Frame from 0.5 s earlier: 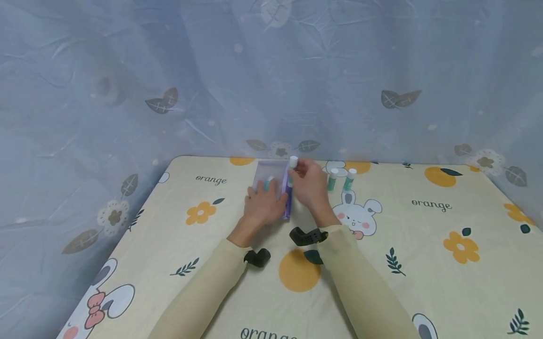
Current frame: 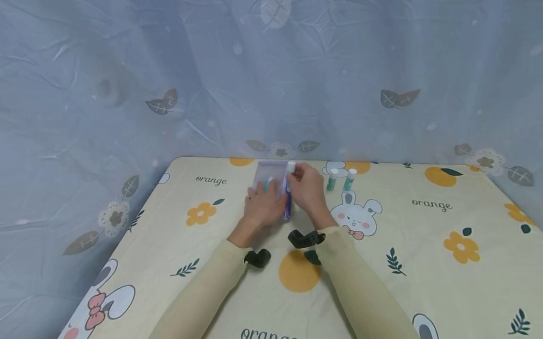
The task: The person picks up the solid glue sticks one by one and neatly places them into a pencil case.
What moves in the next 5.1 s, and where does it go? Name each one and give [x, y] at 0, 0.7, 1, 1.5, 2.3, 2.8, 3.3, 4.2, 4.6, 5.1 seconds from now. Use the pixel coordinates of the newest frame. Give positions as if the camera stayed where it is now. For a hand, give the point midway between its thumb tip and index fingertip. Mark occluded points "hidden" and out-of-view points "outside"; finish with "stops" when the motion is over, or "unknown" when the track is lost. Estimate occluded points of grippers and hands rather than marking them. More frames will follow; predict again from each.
right hand: [289, 170] [289, 175] [289, 178] [291, 178] [289, 180] [287, 181] [287, 182] [288, 177] [288, 174] [289, 170]

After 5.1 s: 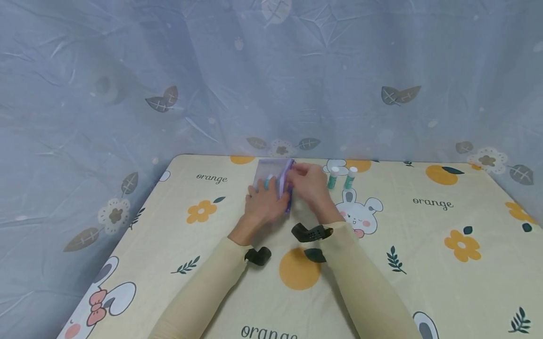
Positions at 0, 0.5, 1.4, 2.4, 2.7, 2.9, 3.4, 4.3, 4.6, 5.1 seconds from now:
right hand: [289, 168] [311, 148] [337, 134] [354, 133] [361, 134] [363, 136] [363, 142] [356, 158] [355, 162] [354, 163]

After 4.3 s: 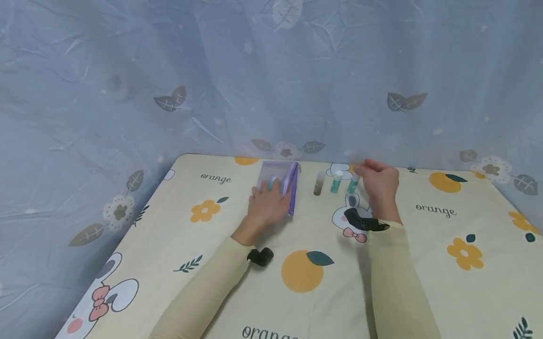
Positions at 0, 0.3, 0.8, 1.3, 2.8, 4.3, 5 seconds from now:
green glue stick with white cap: [353, 184] [353, 184] [353, 184] [353, 182] [353, 179] [358, 167] [359, 161]
right hand: [361, 163] [360, 166] [358, 168] [354, 169] [352, 176] [358, 163] [356, 157]

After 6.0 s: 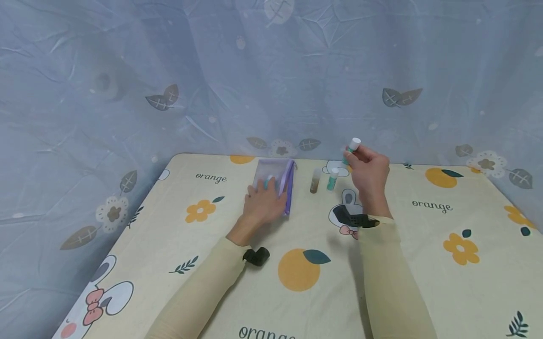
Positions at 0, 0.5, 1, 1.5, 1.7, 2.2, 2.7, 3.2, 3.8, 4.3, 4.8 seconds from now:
green glue stick with white cap: [350, 151] [345, 151] [336, 151] [324, 153] [320, 154] [312, 155] [307, 156] [305, 158] [300, 161] [297, 165] [295, 167]
right hand: [348, 147] [342, 148] [332, 149] [320, 151] [316, 151] [310, 152] [303, 154] [301, 156] [296, 159] [293, 161] [291, 165]

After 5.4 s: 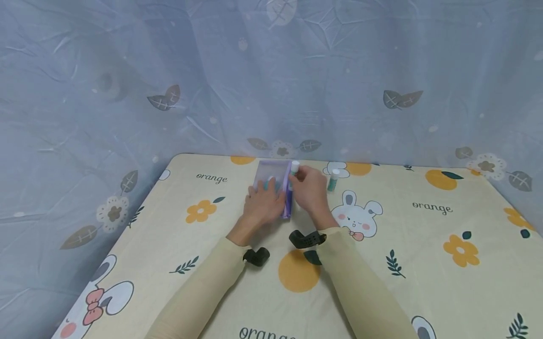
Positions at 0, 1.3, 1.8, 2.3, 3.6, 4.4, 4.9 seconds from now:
right hand: [290, 172] [288, 182] [288, 182] [290, 181] [291, 177] [308, 150] [326, 145]

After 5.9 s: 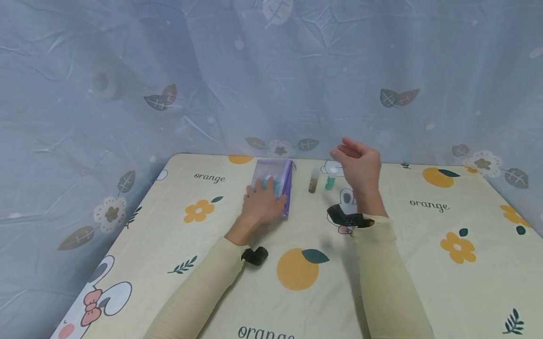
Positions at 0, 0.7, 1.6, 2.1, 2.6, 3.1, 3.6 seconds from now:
right hand: [337, 144] [332, 159] [330, 168] [329, 173] [328, 175] [329, 174] [331, 169]

